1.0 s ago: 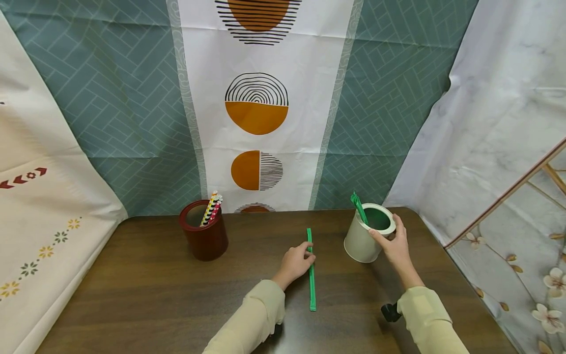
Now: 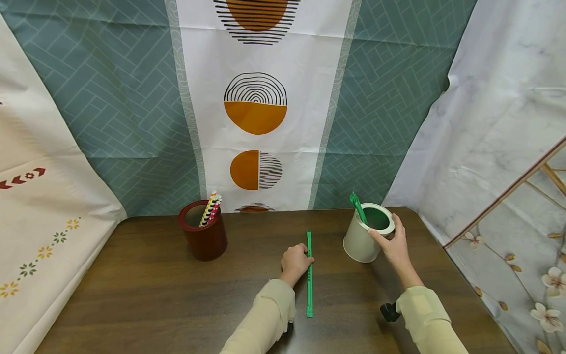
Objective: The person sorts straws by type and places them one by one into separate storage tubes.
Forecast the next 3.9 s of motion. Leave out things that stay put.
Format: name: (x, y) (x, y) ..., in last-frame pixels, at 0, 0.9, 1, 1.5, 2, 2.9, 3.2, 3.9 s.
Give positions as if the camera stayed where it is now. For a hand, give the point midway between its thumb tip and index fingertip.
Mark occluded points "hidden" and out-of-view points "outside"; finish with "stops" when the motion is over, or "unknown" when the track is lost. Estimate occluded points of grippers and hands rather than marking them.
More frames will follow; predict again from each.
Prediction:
green wrapped straw: (310, 273) (311, 268) (312, 263) (318, 242) (324, 209) (345, 194) (348, 199) hidden
left hand: (308, 256) (311, 251) (312, 246) (315, 225) (317, 194) (336, 187) (341, 193) (346, 210)

